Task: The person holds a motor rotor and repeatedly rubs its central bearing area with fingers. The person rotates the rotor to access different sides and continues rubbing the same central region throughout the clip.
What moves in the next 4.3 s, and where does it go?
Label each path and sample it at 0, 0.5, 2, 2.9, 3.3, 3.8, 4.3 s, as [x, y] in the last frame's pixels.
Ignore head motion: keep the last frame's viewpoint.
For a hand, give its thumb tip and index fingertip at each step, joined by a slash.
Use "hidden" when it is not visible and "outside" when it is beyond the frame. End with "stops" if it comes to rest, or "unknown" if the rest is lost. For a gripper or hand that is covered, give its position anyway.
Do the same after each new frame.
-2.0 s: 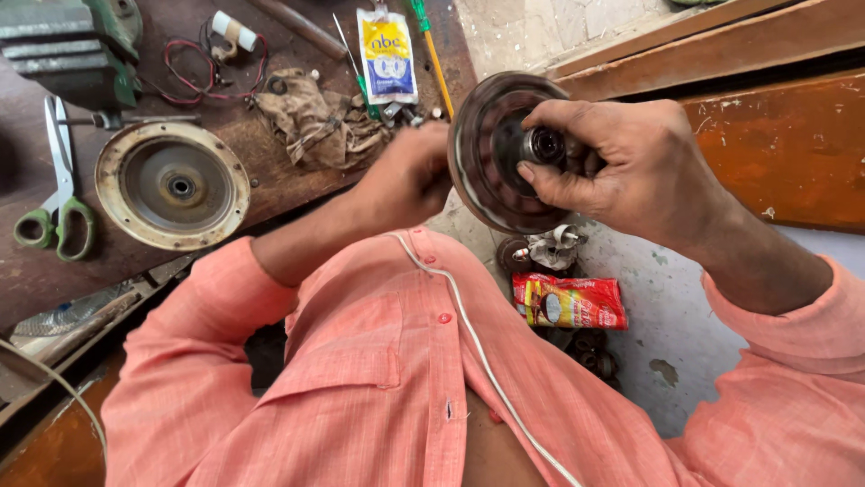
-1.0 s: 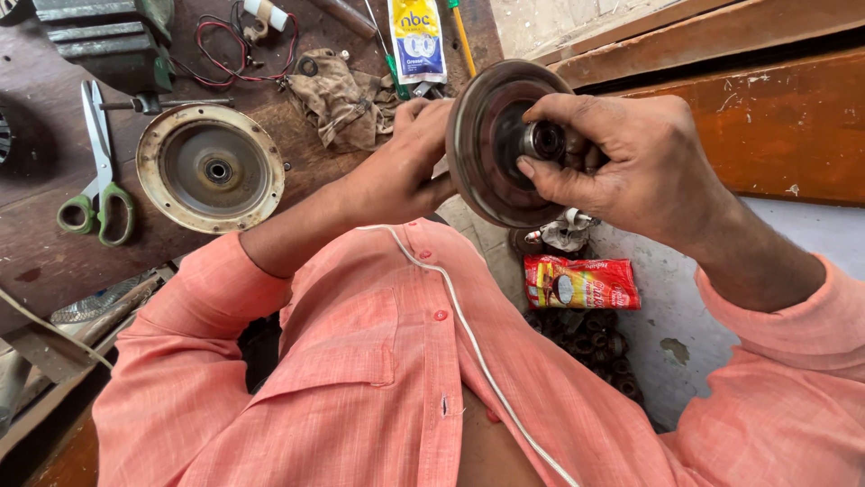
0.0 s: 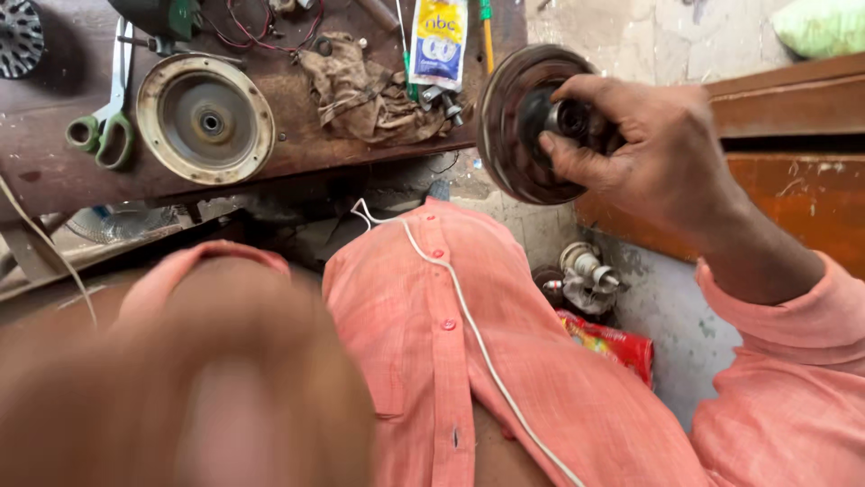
motor rotor with copper windings: [541, 124] [428, 148] [338, 215] [341, 205] [331, 200] [329, 194] [324, 197]
left hand: [323, 172]/[253, 93] [422, 230]/[411, 132] [381, 292]/[352, 218] [340, 231]/[346, 184] [340, 225]/[348, 189] [336, 218]/[347, 187] [307, 225]/[313, 173]
right hand: [543, 147]/[556, 102] [439, 162]/[435, 117] [366, 239]/[360, 221] [412, 291]/[370, 190] [412, 284]/[383, 199] [436, 276]/[377, 204] [426, 274]/[356, 209]

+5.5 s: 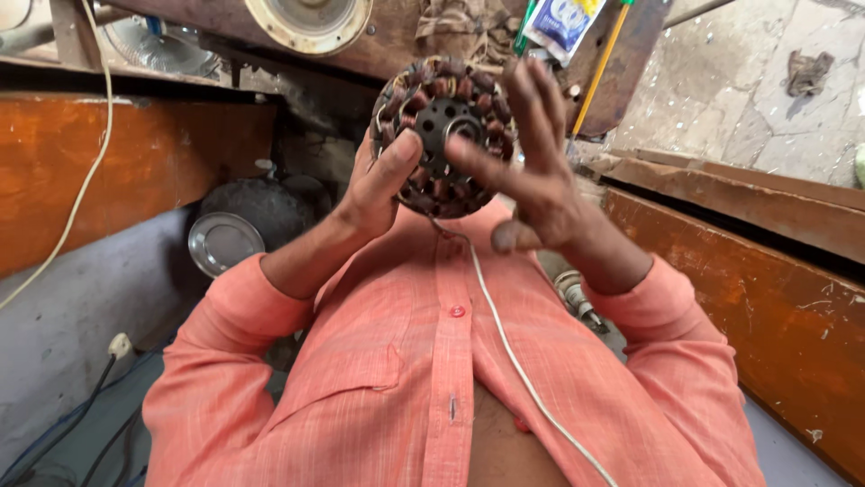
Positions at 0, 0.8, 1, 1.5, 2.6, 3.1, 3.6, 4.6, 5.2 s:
motor rotor with copper windings: [442, 138] [430, 137] [425, 127] [432, 140] [351, 185] [340, 188] [353, 150] [388, 121] [443, 36]
black bearing seal ring: hidden hidden hidden hidden hidden hidden hidden [408, 122] [452, 41]
left hand: [412, 136]/[441, 85] [395, 135]/[422, 94] [387, 128]/[424, 86] [395, 126]/[426, 84] [293, 207]/[325, 163] [295, 213]/[323, 172] [322, 173]/[351, 117] [349, 131]/[405, 96] outside
right hand: [522, 250]/[466, 150] [483, 255]/[476, 143] [501, 248]/[485, 128] [509, 245]/[466, 151] unknown

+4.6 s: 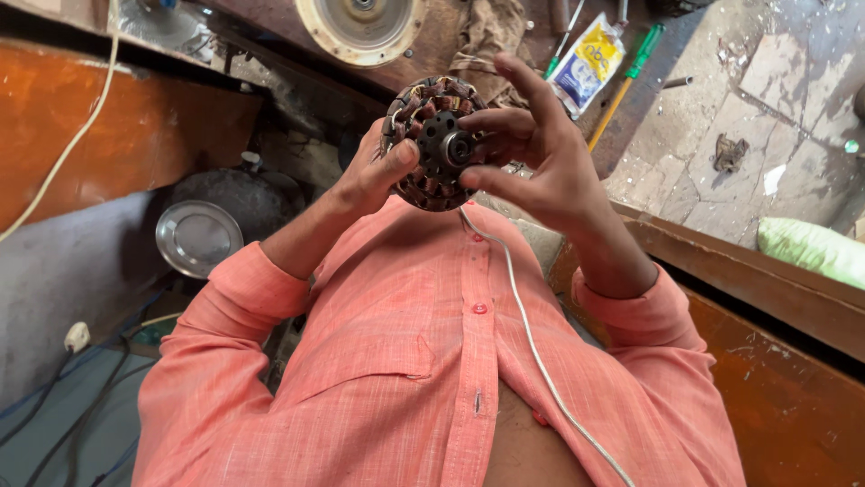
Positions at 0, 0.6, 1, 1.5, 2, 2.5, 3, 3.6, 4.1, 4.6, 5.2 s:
motor rotor with copper windings: [437, 143] [478, 71] [477, 75] [482, 93] [475, 84] [473, 85] [474, 91] [477, 97] [477, 96] [476, 84] [473, 97]
black bearing seal ring: [459, 147] [485, 77] [477, 78] [479, 100] [474, 90] [473, 87] [474, 92] [476, 100] [475, 100] [478, 84] [475, 94]
left hand: [406, 149]/[449, 122] [435, 21]/[431, 21] [464, 65]/[474, 63] [471, 89]/[483, 89] [469, 78]/[475, 79] [469, 78]/[473, 77] [468, 84]/[476, 80] [472, 88]/[479, 86] [467, 88]/[476, 80] [467, 82]/[472, 78] [471, 84]/[473, 85]
right hand: [469, 177]/[504, 55] [512, 77]/[530, 43] [498, 83]/[516, 65] [491, 106]/[513, 96] [489, 96]/[504, 86] [487, 92]/[504, 81] [488, 96]/[506, 84] [487, 102]/[512, 90] [489, 103]/[506, 88] [487, 88]/[500, 78] [489, 94]/[512, 84]

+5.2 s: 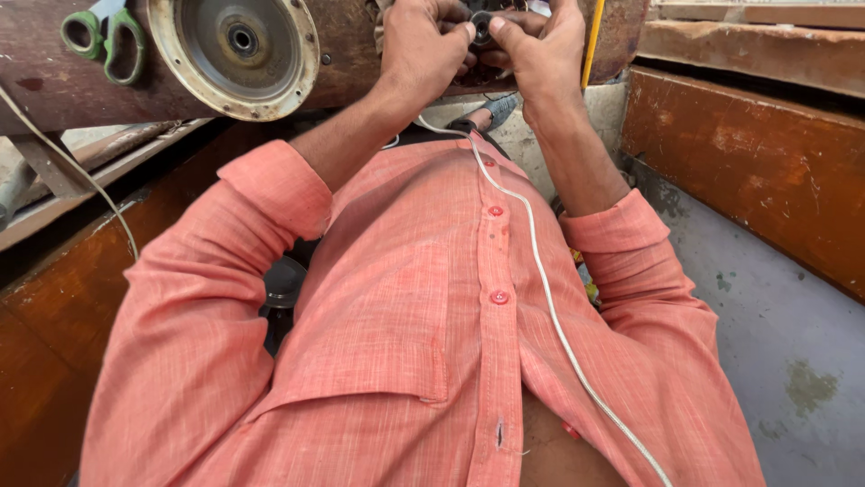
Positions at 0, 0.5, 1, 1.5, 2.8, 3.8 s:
motor rotor with copper windings: [480, 32] [474, 26] [468, 35] [466, 41] outside outside
black bearing seal ring: [481, 27] [473, 21] [466, 27] [465, 31] outside outside
left hand: [471, 20]/[474, 19] [457, 19]/outside [450, 24]/[447, 19] [452, 18]/[445, 31] outside [486, 9]/outside
right hand: [497, 17]/outside [490, 21]/outside [480, 12]/[482, 8] [477, 16]/[478, 17] outside [597, 178]/[662, 118]

